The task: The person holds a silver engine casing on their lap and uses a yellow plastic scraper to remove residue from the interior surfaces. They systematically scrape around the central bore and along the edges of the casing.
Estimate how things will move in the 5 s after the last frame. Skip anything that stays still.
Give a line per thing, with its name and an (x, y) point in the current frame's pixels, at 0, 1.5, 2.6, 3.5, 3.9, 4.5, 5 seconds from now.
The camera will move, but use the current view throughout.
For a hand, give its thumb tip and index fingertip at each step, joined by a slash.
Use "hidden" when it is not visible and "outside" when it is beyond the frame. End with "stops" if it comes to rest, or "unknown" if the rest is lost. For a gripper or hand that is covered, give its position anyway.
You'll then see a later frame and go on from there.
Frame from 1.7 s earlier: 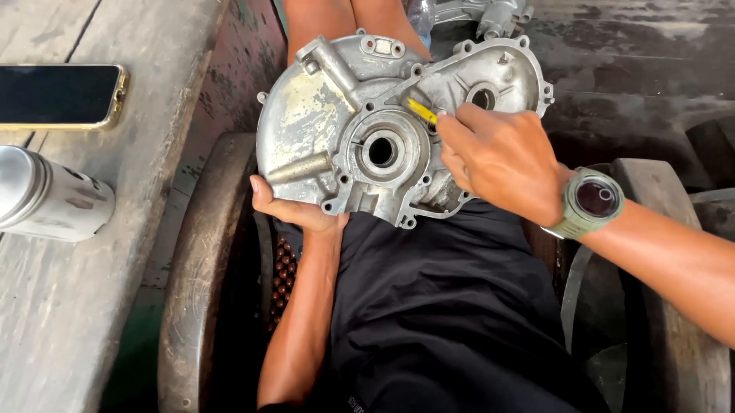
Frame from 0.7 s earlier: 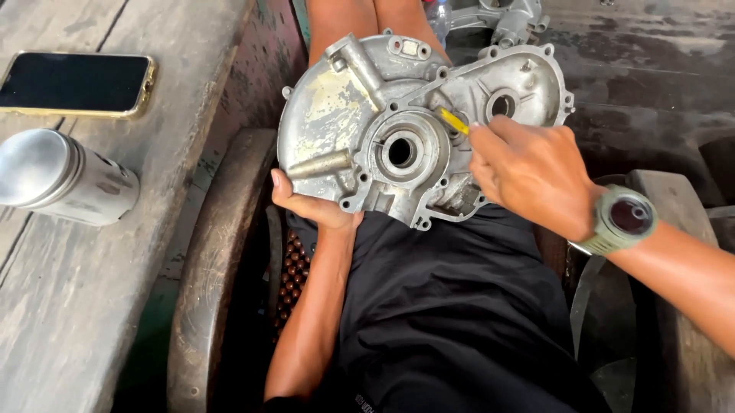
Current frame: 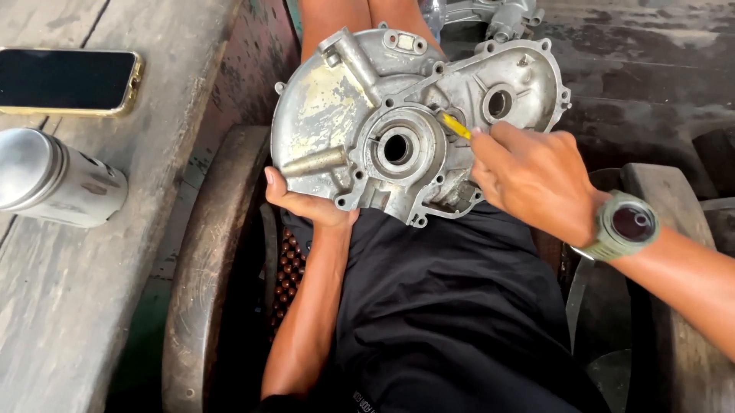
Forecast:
yellow-handled scraper brush: (461, 128) (460, 126) (452, 117) (488, 93) (501, 78) (495, 83) (508, 135)
right hand: (488, 149)/(496, 172) (490, 147)/(497, 169) (480, 137)/(489, 160) (498, 103)/(497, 112) (500, 84)/(501, 76) (500, 95)/(493, 78) (478, 155)/(488, 150)

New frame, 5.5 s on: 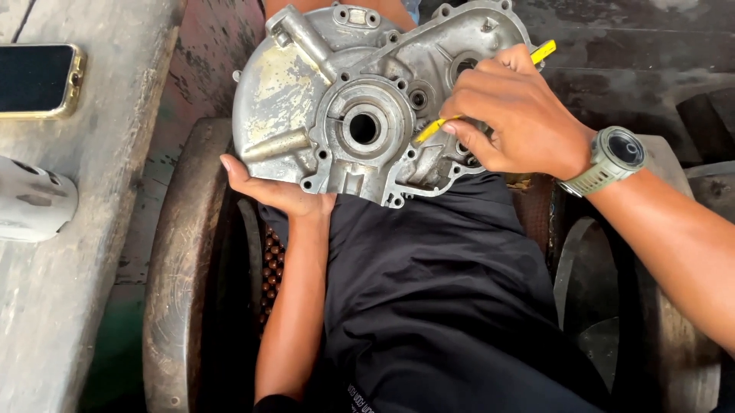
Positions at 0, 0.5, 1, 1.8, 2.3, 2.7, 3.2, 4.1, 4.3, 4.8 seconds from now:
yellow-handled scraper brush: (480, 94) (530, 36) (521, 48) (480, 97) (474, 94) (482, 86) (481, 95) (464, 114) (477, 105) (479, 104)
left hand: (224, 156)/(258, 99) (221, 155)/(257, 89) (223, 154)/(257, 99) (222, 150)/(262, 96) (218, 146)/(253, 97) (208, 136)/(224, 113) (212, 144)/(255, 86) (225, 143)/(262, 91) (223, 145)/(258, 91) (229, 144)/(261, 97)
right hand: (447, 121)/(452, 123) (501, 43)/(510, 35) (486, 61)/(490, 55) (448, 119)/(462, 119) (434, 119)/(454, 113) (441, 108)/(463, 103) (437, 122)/(464, 123) (414, 143)/(453, 153) (428, 131)/(463, 141) (429, 133)/(463, 140)

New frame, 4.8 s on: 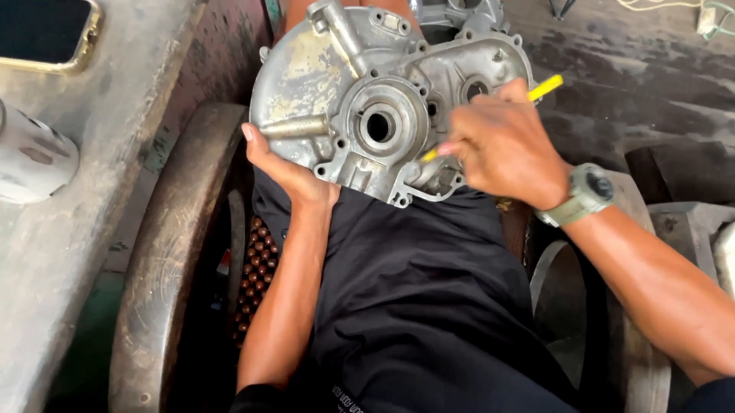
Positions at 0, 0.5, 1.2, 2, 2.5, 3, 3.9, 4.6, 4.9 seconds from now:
left hand: (244, 127)/(278, 86) (238, 127)/(279, 84) (238, 128)/(277, 86) (241, 128)/(279, 87) (243, 129)/(283, 87) (242, 128)/(277, 88) (261, 122)/(293, 78) (267, 126)/(292, 98) (266, 124)/(293, 97)
right hand: (437, 144)/(470, 154) (431, 145)/(470, 158) (425, 149)/(454, 165) (430, 148)/(463, 159) (428, 148)/(461, 160) (439, 144)/(458, 163) (448, 132)/(468, 158) (438, 139)/(472, 149) (440, 139)/(473, 149)

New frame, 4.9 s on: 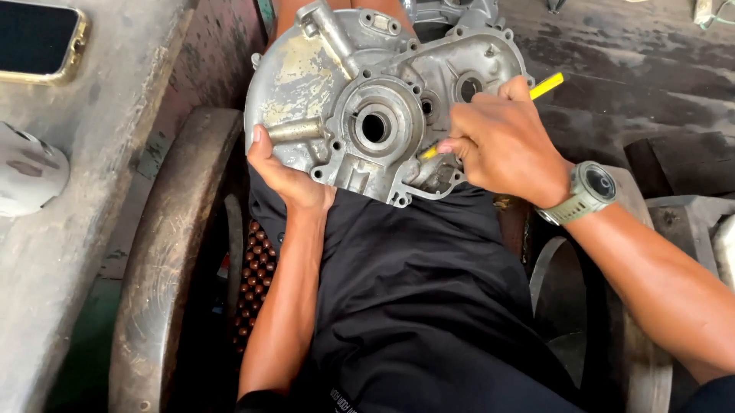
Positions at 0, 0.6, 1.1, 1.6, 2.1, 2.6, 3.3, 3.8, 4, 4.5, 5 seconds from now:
yellow-handled scraper brush: (490, 118) (475, 130) (483, 125) (486, 121) (511, 106) (470, 135) (493, 116) (501, 111) (488, 111) (493, 102) (493, 101)
left hand: (259, 128)/(286, 100) (255, 130)/(283, 88) (259, 131)/(283, 102) (259, 131)/(288, 105) (257, 130)/(288, 115) (257, 130)/(282, 99) (257, 129)/(284, 99) (253, 130)/(283, 98) (257, 131)/(277, 110) (258, 129)/(288, 99) (258, 130)/(283, 98)
right hand: (436, 139)/(469, 148) (429, 149)/(454, 166) (443, 144)/(461, 162) (437, 140)/(464, 153) (448, 128)/(486, 138) (423, 155)/(455, 170) (438, 135)/(471, 152) (442, 132)/(474, 146) (435, 132)/(476, 141) (437, 124)/(475, 133) (440, 121)/(480, 130)

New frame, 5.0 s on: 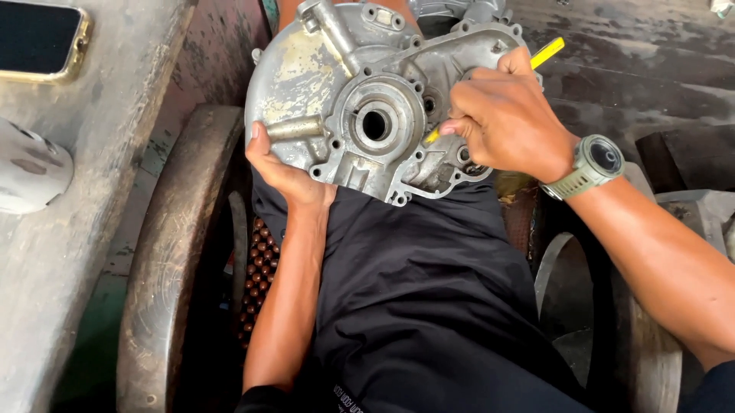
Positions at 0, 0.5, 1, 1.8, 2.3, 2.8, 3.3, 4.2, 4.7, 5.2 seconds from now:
silver engine casing: (388, 98) (388, 97) (390, 97) (387, 99) (386, 99) (385, 99) (386, 97) (392, 12) (377, 25) (383, 81)
yellow-handled scraper brush: (493, 94) (497, 87) (475, 121) (488, 88) (437, 96) (439, 99) (535, 37) hidden hidden outside
left hand: (256, 127)/(281, 94) (255, 127)/(276, 95) (254, 126)/(278, 93) (248, 127)/(280, 84) (245, 123)/(279, 81) (244, 121)/(279, 80) (242, 120)/(275, 80) (188, 54)/outside (256, 137)/(271, 89) (295, 142)/(319, 122)
right hand: (439, 115)/(480, 124) (477, 102)/(482, 129) (423, 152)/(463, 159) (478, 109)/(463, 88) (472, 105)/(446, 97) (470, 110)/(446, 98) (512, 58)/(534, 22) outside unknown

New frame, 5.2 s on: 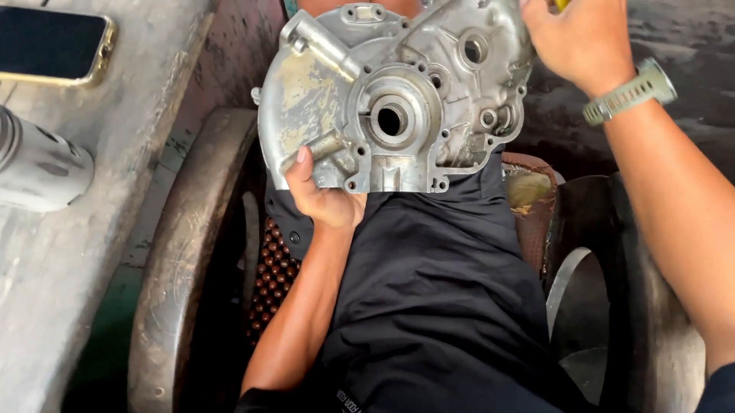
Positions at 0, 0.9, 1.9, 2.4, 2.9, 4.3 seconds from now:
silver engine casing: (396, 89) (384, 90) (371, 82) (360, 85) (357, 85) (352, 83)
yellow-handled scraper brush: (560, 5) (456, 184) (460, 157) (415, 226) (416, 241) (416, 230)
left hand: (305, 149)/(330, 130) (306, 151)/(336, 150) (297, 165)/(325, 167) (292, 160)/(315, 143) (298, 158)/(316, 129) (300, 153)/(322, 124)
right hand: outside (450, 188)/(445, 156) (467, 171)/(466, 150) (404, 225)/(398, 193) (397, 223)/(402, 229) (393, 219)/(401, 226)

